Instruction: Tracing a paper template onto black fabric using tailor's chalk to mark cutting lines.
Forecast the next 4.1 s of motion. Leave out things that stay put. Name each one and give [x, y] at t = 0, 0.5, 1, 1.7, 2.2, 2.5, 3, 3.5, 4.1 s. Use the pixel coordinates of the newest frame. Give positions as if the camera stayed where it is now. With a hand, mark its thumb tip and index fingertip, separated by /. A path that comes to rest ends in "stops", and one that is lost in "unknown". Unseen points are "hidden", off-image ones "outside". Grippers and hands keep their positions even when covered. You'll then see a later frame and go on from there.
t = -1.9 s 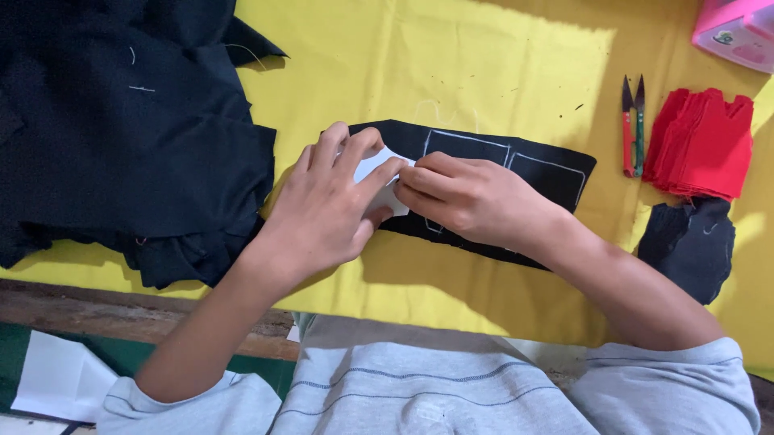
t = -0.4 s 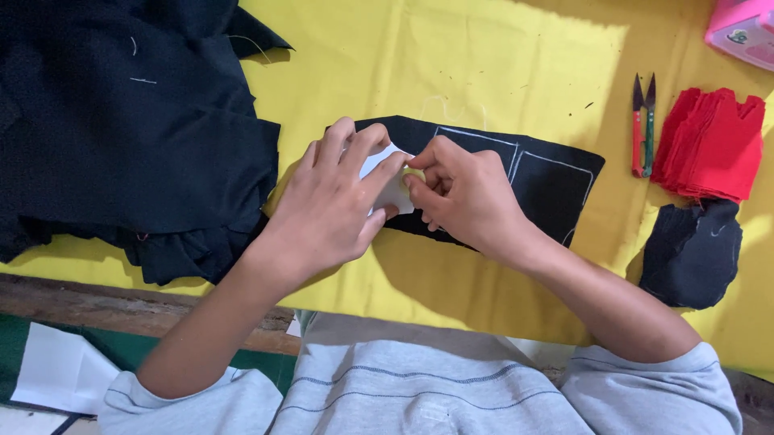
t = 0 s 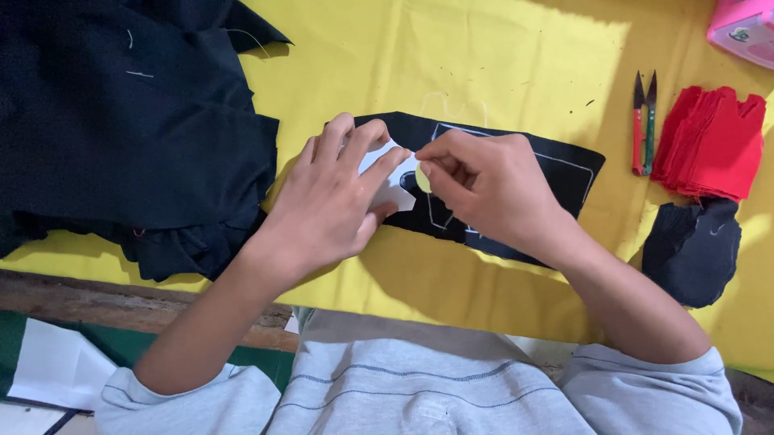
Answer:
round yellow tailor's chalk: [424, 178] hidden hidden hidden [433, 211] [445, 197] [430, 199] [422, 206] [412, 214]
left hand: [380, 208]/[399, 155] [388, 202]/[393, 155] [382, 202]/[399, 154] [392, 201]/[401, 159] [396, 201]/[399, 165] [393, 202]/[398, 163] [391, 203]/[400, 162] [395, 204]/[397, 163] [400, 199]/[394, 163]
right hand: [427, 166]/[425, 168] [408, 179]/[423, 184] [437, 189]/[422, 194] [429, 200]/[441, 210] [427, 210]/[431, 210] [446, 196]/[439, 180] [450, 202]/[431, 206] [436, 229]/[425, 218] [435, 213]/[423, 210]

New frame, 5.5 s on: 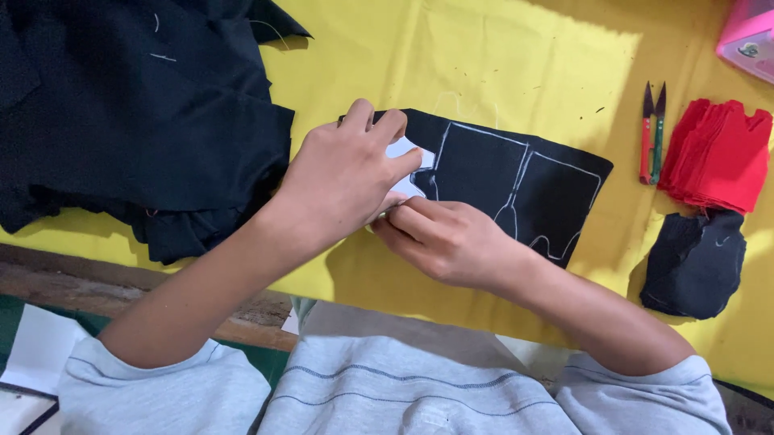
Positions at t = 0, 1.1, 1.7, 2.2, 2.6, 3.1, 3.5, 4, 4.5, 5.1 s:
round yellow tailor's chalk: [377, 220] hidden [370, 231] hidden hidden hidden hidden hidden hidden [424, 218]
right hand: [388, 223]/[382, 219] [353, 235]/[352, 238] [373, 232]/[387, 243] [366, 228]/[371, 238] [350, 229]/[349, 239] [326, 248]/[324, 245] [342, 230]/[348, 241] [344, 226]/[337, 229] [372, 234]/[367, 230] [432, 217]/[431, 216]

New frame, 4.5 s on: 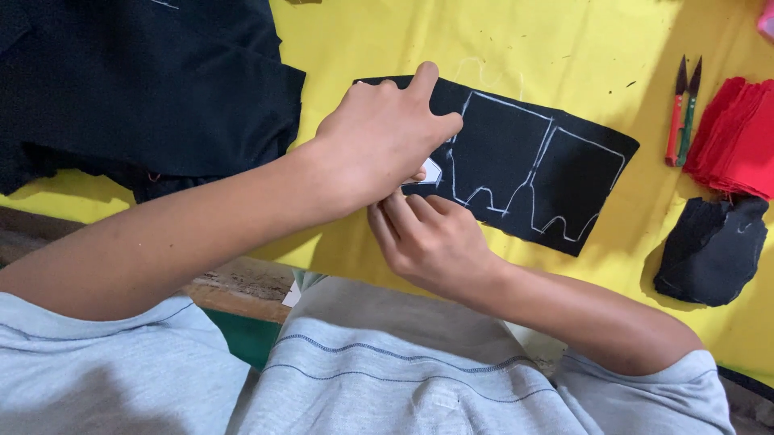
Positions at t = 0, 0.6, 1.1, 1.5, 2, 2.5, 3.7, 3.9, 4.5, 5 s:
round yellow tailor's chalk: hidden [449, 191] [458, 90] [384, 64] [403, 78] [421, 90] [454, 107] [463, 114] [482, 67] hidden
left hand: [415, 160]/[425, 131] [418, 166]/[423, 131] [404, 156]/[425, 124] [387, 161]/[422, 130] [390, 162]/[423, 124] [393, 164]/[423, 126] [400, 156]/[441, 127] [399, 162]/[441, 130] [410, 170]/[451, 122] [418, 185]/[442, 126]
right hand: [392, 207]/[386, 202] [457, 190]/[457, 189] [458, 88]/[463, 83] [385, 60]/[377, 48] [368, 63]/[358, 54] [447, 79]/[426, 86] [474, 103]/[456, 96] [466, 110]/[464, 95] [477, 64]/[479, 38] [390, 71]/[363, 72]

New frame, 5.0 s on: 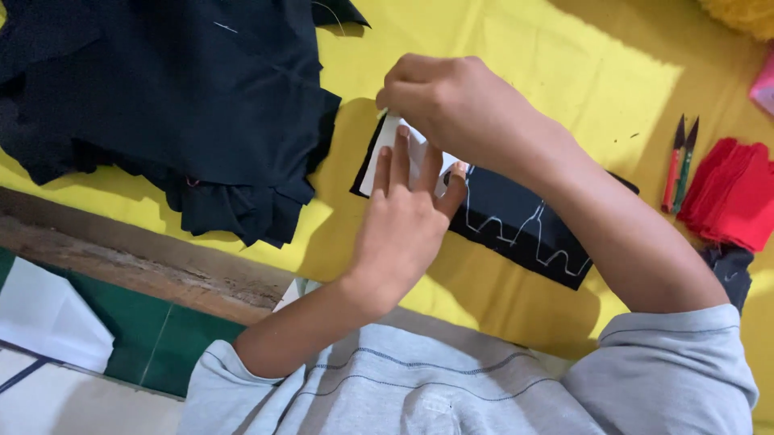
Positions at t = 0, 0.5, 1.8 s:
right hand: [417, 109]/[393, 108] [416, 118]/[393, 122] [373, 150]/[365, 156]

